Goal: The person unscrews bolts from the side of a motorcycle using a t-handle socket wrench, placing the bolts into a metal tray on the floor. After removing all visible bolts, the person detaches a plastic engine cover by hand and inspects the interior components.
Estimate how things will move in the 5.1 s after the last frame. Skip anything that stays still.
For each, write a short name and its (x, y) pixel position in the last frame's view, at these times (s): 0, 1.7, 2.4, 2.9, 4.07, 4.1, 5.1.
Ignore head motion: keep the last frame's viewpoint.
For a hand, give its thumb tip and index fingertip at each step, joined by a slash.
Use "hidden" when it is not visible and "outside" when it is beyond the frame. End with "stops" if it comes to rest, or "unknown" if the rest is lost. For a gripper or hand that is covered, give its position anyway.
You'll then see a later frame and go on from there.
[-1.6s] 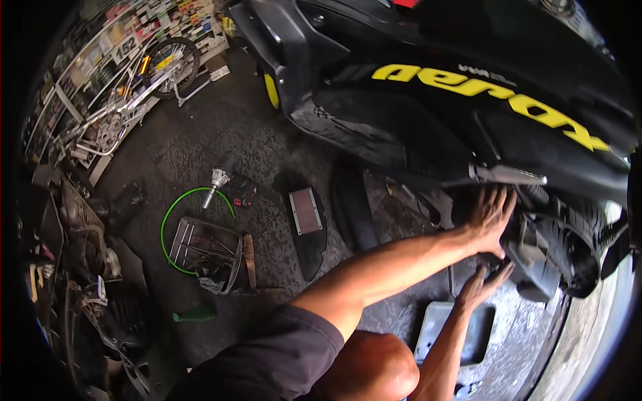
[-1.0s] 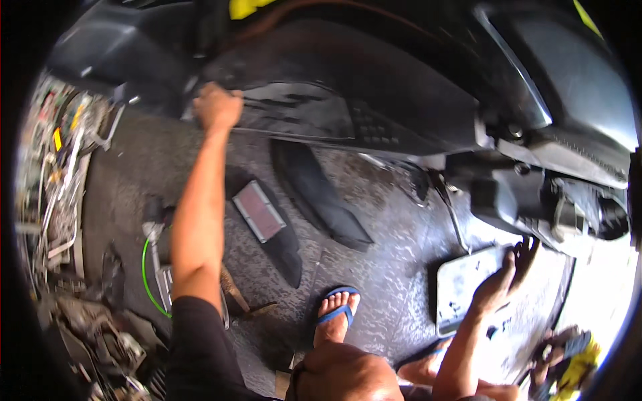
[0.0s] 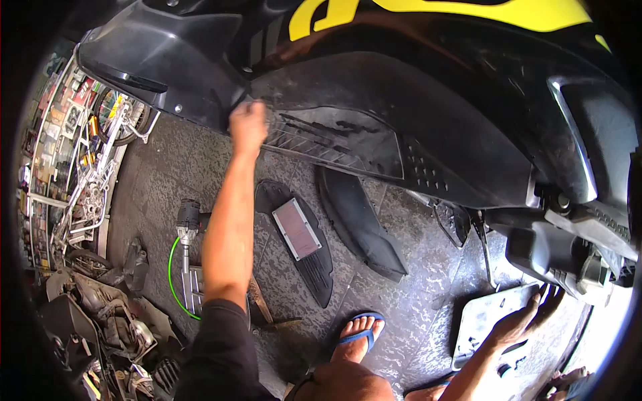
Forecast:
T-handle socket wrench: (214, 297) (214, 297) (214, 297) (214, 297) (214, 297) (214, 297) (225, 289)
left hand: (262, 102)/(262, 107) (542, 247)/(568, 173) (562, 258)/(579, 186) (279, 310)/(277, 309) (237, 276)/(236, 279) (237, 274)/(237, 278) (219, 270)/(222, 273)
right hand: (542, 296)/(562, 286) (548, 305)/(548, 287) (554, 287)/(570, 268) (582, 269)/(583, 251) (596, 279)/(584, 262) stops

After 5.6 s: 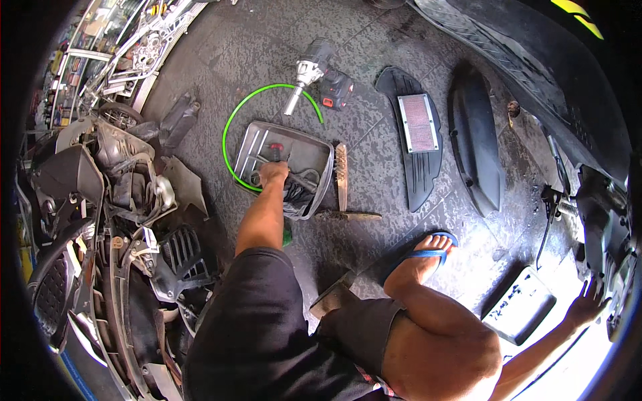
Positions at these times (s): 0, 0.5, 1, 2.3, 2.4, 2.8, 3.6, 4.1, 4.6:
T-handle socket wrench: (263, 166) (263, 203) (486, 244) (523, 321) stops
red-handled screwdriver: hidden hidden (452, 245) (524, 303) stops
left hand: (283, 163)/(273, 169) (258, 172)/(257, 172) (450, 254)/(452, 246) unknown
right hand: (609, 300)/(606, 284) (604, 297)/(603, 279) (602, 288)/(604, 281) (592, 292)/(594, 277) (592, 291)/(597, 273) (592, 290)/(596, 275) outside outside/(494, 393) outside/(508, 395)

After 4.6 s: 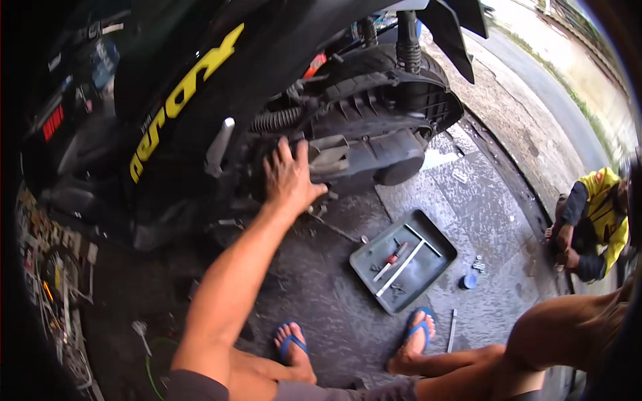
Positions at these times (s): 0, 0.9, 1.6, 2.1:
small dark bolt: (397, 290) (397, 290) (390, 283) (408, 267)
left hand: (321, 187)/(302, 141) (318, 182)/(300, 141) (309, 187)/(292, 142) (300, 184)/(283, 138)
right hand: (294, 395)/(279, 374) outside (390, 286)/(391, 282) (413, 265)/(409, 272)

